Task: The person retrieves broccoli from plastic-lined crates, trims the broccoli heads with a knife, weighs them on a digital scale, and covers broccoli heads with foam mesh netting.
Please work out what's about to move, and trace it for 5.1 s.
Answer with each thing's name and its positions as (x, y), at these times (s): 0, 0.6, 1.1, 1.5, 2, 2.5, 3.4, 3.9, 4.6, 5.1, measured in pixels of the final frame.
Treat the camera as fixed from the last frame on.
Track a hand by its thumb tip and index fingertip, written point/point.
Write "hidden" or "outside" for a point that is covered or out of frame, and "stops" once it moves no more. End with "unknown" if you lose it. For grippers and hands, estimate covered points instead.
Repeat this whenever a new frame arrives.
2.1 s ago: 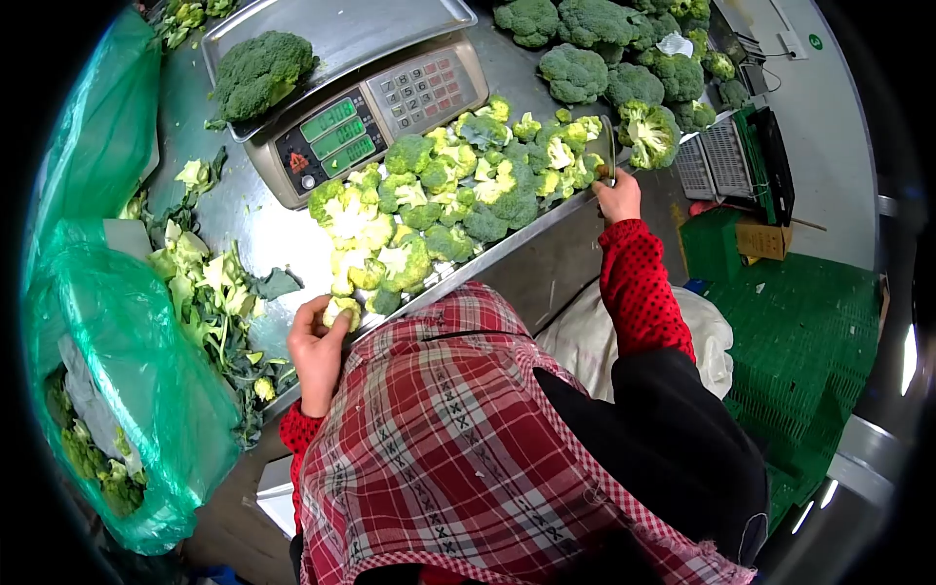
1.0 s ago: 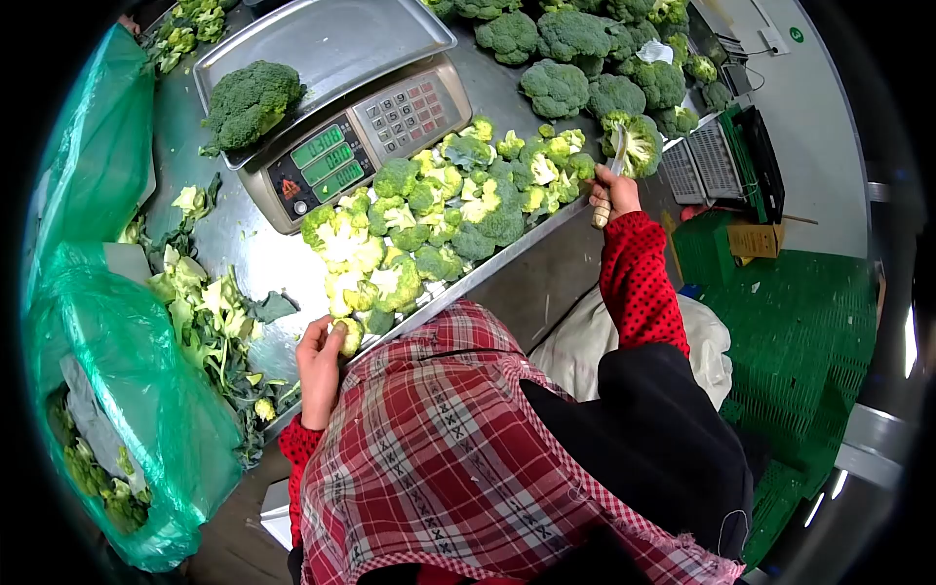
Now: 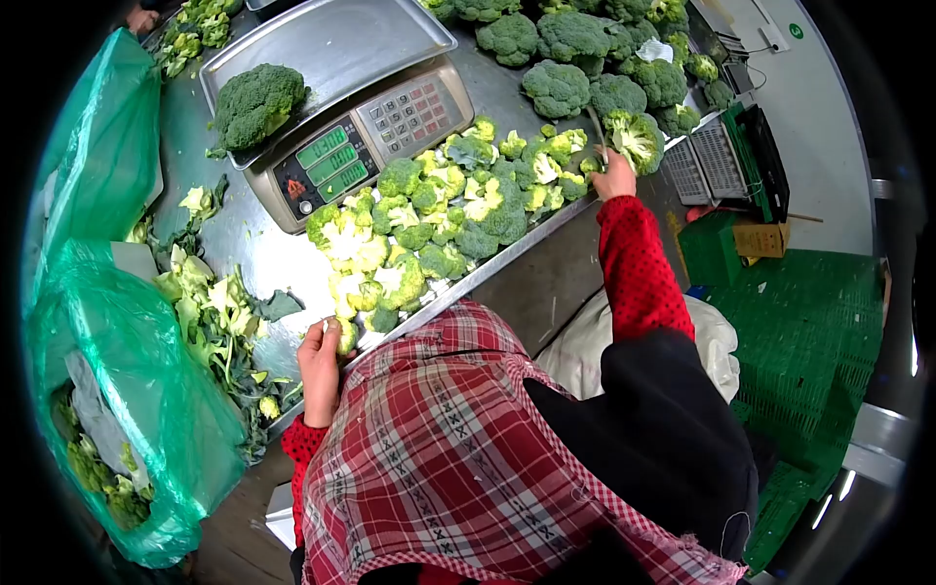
curved knife with wooden handle: (600, 142) (444, 206) (391, 200) (385, 103) (311, 76) (307, 42) (580, 173) (479, 97) (323, 76) (324, 70)
dark green broccoli head: (259, 105) (259, 105) (259, 105) (265, 91) (251, 109) (250, 101) (280, 91) (248, 100) (231, 135) (238, 101)
small broccoli floret: (591, 167) (409, 224) (349, 243) (324, 115) (263, 90) (271, 65) (318, 75) (260, 106) hidden hidden
small broccoli floret: hidden hidden hidden hidden hidden hidden (567, 186) (444, 80) (278, 78) (288, 59)
left hand: (332, 322)/(341, 319) (369, 296)/(340, 261) (332, 268)/(316, 245) (258, 111)/(231, 73) (243, 134)/(210, 113) (250, 125)/(220, 105) (286, 89)/(260, 74) (227, 103)/(216, 79) (180, 126)/(192, 120) (203, 121)/(208, 81)
right hand: (594, 172)/(598, 153) (409, 237)/(425, 210) (365, 234)/(357, 221) (342, 114)/(344, 102) (266, 101)/(281, 77) (271, 70)/(293, 68) (576, 193)/(583, 173) (476, 82)/(464, 82) (290, 76)/(293, 73) (312, 56)/(310, 61)

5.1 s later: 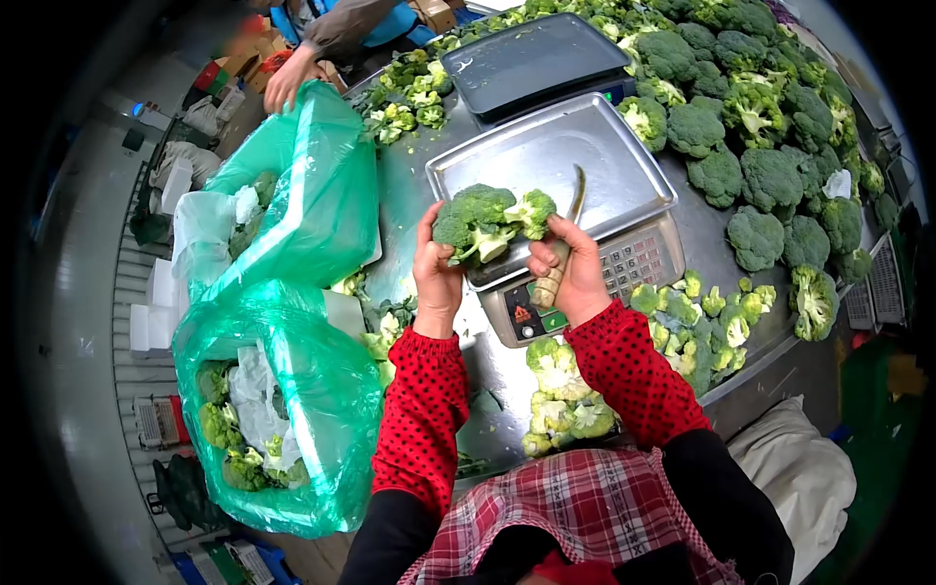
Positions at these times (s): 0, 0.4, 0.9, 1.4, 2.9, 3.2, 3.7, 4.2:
curved knife with wooden handle: (566, 234) (566, 246) (563, 238) (559, 255) (575, 236) (545, 232) (534, 218) (514, 203)
dark green broccoli head: (474, 222) (484, 226) (483, 229) (493, 230) (458, 230) (470, 232) (482, 231) (478, 230)
small broccoli floret: (531, 214) (521, 237) (520, 222) (515, 247) (536, 214) (502, 215) (494, 221) (493, 212)
left hand: (445, 248)/(444, 201) (475, 227)/(459, 214) (475, 237)/(463, 233) (486, 249)/(472, 248) (427, 210)/(418, 205) (460, 210)/(437, 222) (467, 230)/(457, 212) (480, 240)/(464, 223)
right hand: (554, 217)/(552, 220) (540, 246)/(537, 229) (537, 228)/(538, 216) (520, 267)/(533, 245) (545, 226)/(550, 227) (510, 229)/(520, 227) (498, 237)/(519, 224) (496, 216)/(505, 199)

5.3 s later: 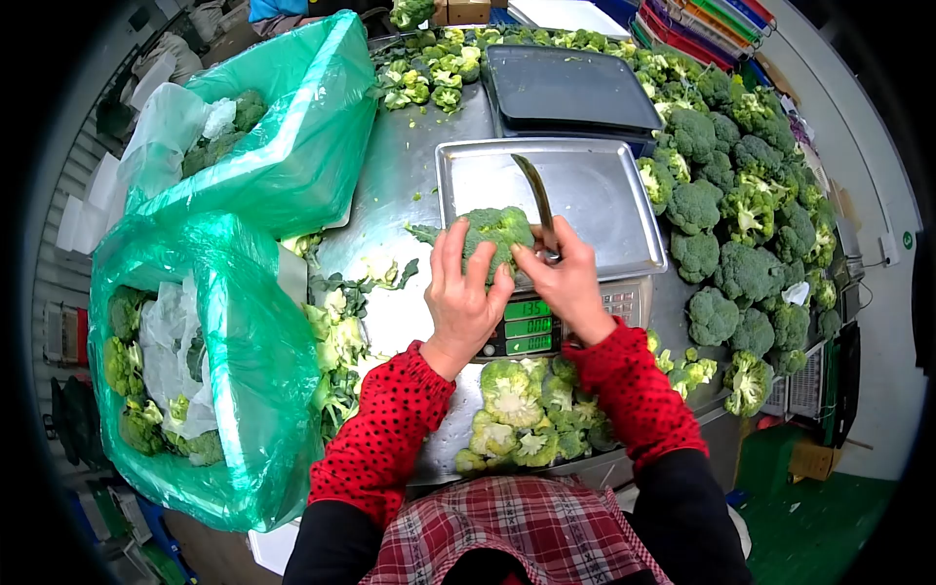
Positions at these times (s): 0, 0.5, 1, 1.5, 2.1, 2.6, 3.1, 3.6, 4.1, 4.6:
curved knife with wooden handle: (544, 215) (567, 200) (611, 228) (610, 242) (610, 242) (610, 242) (610, 242) (594, 333) (438, 365) (438, 365)
dark green broccoli head: (493, 241) (513, 243) (524, 243) (504, 240) (517, 228) (505, 237) stops
small broccoli floret: (513, 225) (533, 235) (553, 244) (547, 245) (540, 247) (544, 246) (544, 246) (544, 246) (544, 246) hidden
left hand: (497, 263)/(485, 241) (529, 248)/(497, 208) (543, 247)/(522, 203) (527, 250)/(509, 205) (534, 244)/(523, 191) (439, 373)/(431, 358) (461, 452)/(452, 434) (465, 451)/(449, 429) (465, 450)/(450, 441) (449, 443)/(438, 437)
right hand: (519, 251)/(536, 241) (533, 220)/(551, 229) (590, 241)/(604, 227) (533, 181)/(501, 180) (557, 172)/(511, 188) (559, 408)/(553, 397) (596, 406)/(604, 388) (597, 364)/(606, 349) (509, 485)/(518, 465) (527, 550)/(536, 532)

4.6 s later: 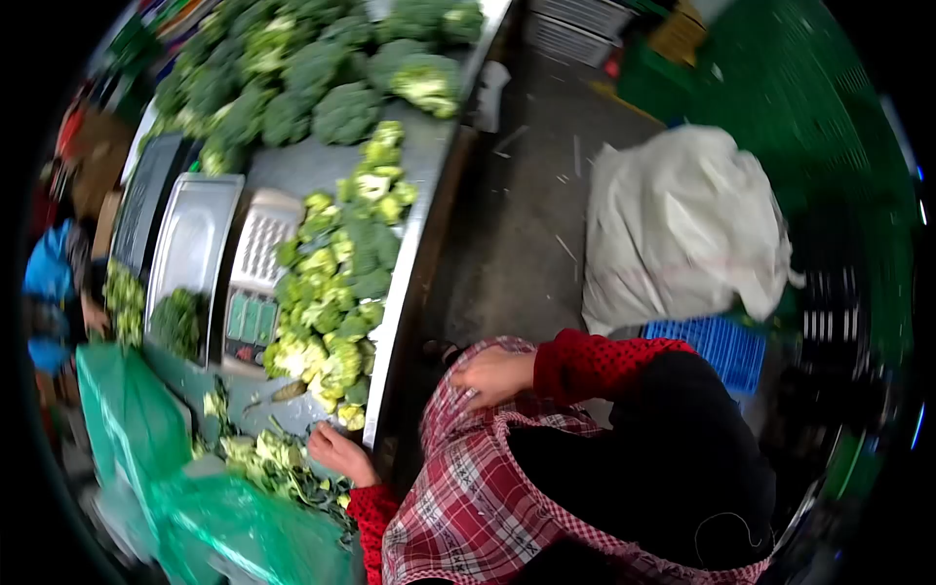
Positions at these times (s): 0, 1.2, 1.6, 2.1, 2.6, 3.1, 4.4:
white foam mesh sleeve: (403, 1) (403, 1) (403, 1) (403, 1) (403, 1) (402, 3) (272, 213)
left hand: (326, 422)/(328, 426) (402, 407)/(392, 418) (592, 311)/(574, 308) (603, 305)/(585, 314) (631, 254)/(612, 253) (504, 259)/(483, 261) (245, 264)/(234, 259)
right hand: (475, 410)/(472, 387) (788, 240)/(792, 234) (765, 254)/(763, 254) (753, 221)/(754, 222) (733, 120)/(734, 112) outside (250, 258)/(219, 252)

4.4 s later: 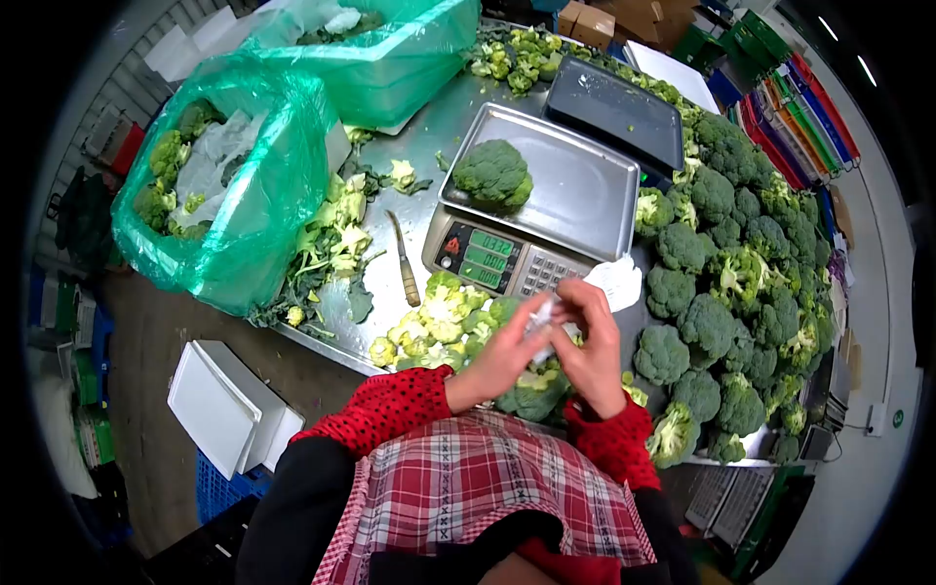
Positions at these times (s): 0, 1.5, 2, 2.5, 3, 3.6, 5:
dark green broccoli head: (491, 173) (491, 173) (497, 174) (506, 232) (466, 369) (475, 468) (771, 460)
white foam mesh sleeve: (585, 297) (525, 287) (560, 190) (567, 273) (486, 340) (484, 406) (756, 454)
left hand: (544, 329)/(550, 295) (504, 329)/(521, 310) (457, 169)/(445, 164) (477, 248)/(471, 227) (457, 299)/(464, 285) (487, 382)/(501, 381) (687, 458)/(697, 428)
right hand: (549, 332)/(562, 296) (503, 327)/(507, 305) (529, 189)/(532, 166) (549, 209)/(540, 190) (475, 345)/(463, 306) (498, 459)/(495, 405) (777, 476)/(776, 452)

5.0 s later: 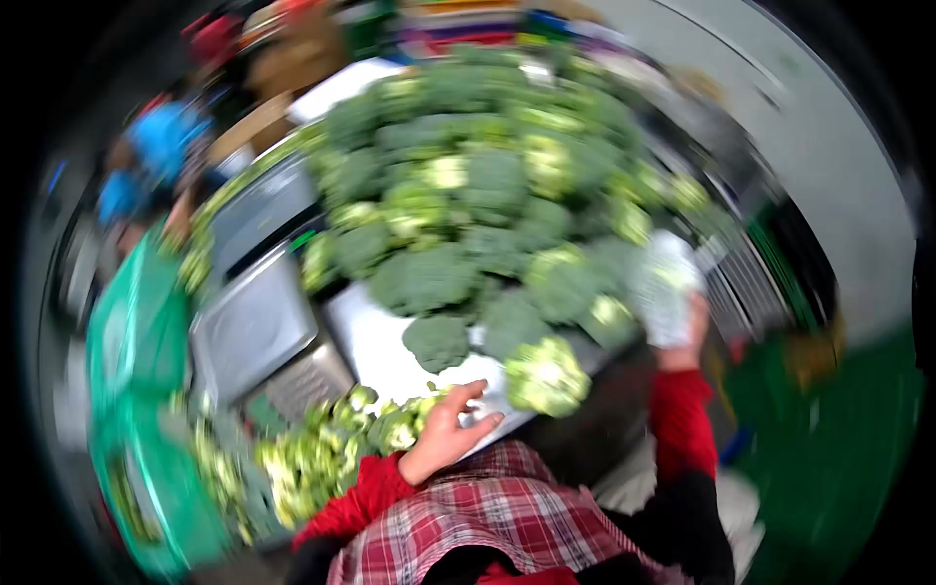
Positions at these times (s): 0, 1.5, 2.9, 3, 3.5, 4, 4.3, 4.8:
curved knife with wooden handle: hidden (231, 457) (237, 495) (239, 492) (254, 501) (263, 489) (267, 486) (246, 494)
light green broccoli head: hidden (123, 543) (206, 493) (206, 492) (208, 491) (215, 491) (220, 489) (194, 502)
left hand: (497, 423)/(484, 387) (142, 542)/(134, 542) (225, 504)/(203, 495) (225, 503)/(202, 494) (237, 503)/(207, 487) (245, 502)/(218, 486) (249, 499)/(222, 483) (204, 510)/(191, 495)
right hand: (688, 296)/(662, 274) (232, 466)/(236, 460) (243, 508)/(244, 499) (245, 507)/(247, 498) (252, 510)/(254, 500) (264, 503)/(268, 493) (264, 497)/(273, 489) (243, 503)/(244, 491)

